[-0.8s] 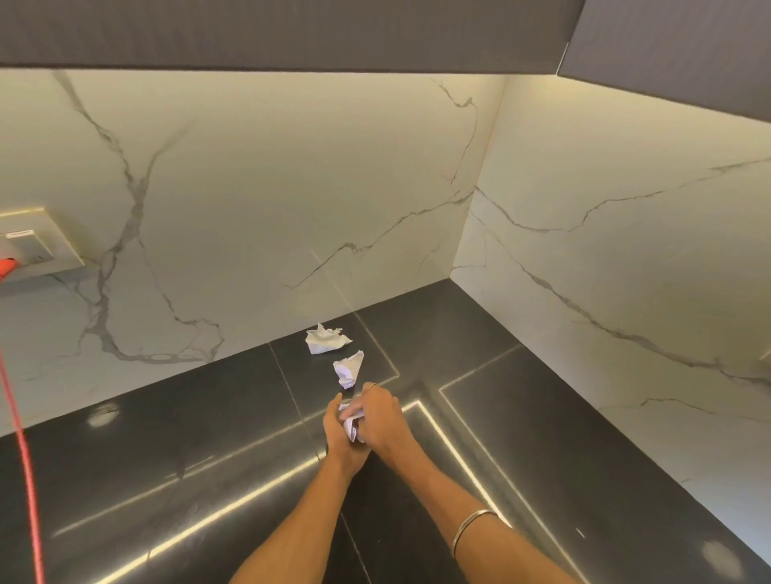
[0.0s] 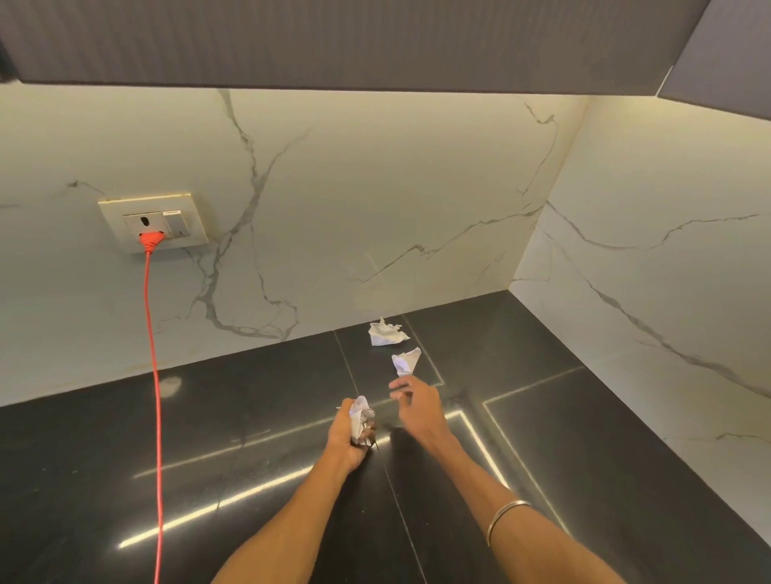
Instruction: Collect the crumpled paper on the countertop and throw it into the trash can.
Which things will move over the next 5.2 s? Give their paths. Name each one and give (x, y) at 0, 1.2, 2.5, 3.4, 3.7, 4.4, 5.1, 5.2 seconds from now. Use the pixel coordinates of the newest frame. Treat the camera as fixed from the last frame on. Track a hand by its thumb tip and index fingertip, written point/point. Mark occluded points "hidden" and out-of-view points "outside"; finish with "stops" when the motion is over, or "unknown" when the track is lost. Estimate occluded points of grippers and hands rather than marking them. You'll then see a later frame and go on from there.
bunch of crumpled paper: (361, 420) (365, 378) (367, 372) (378, 421) (394, 447) outside outside outside
small crumpled white paper: (406, 360) (405, 354) hidden hidden hidden hidden outside outside
larger crumpled white paper: (387, 334) (387, 334) (387, 343) (436, 382) (457, 417) (547, 576) outside outside
left hand: (363, 408)/(361, 410) (372, 363)/(372, 368) (367, 354)/(372, 361) (383, 408)/(379, 409) (403, 433)/(400, 433) (479, 570)/(479, 577) outside outside
right hand: (404, 399)/(390, 391) (407, 361)/(411, 351) (390, 355)/(391, 338) (432, 387)/(438, 380) (449, 418)/(456, 414) (535, 578)/(541, 565) outside outside

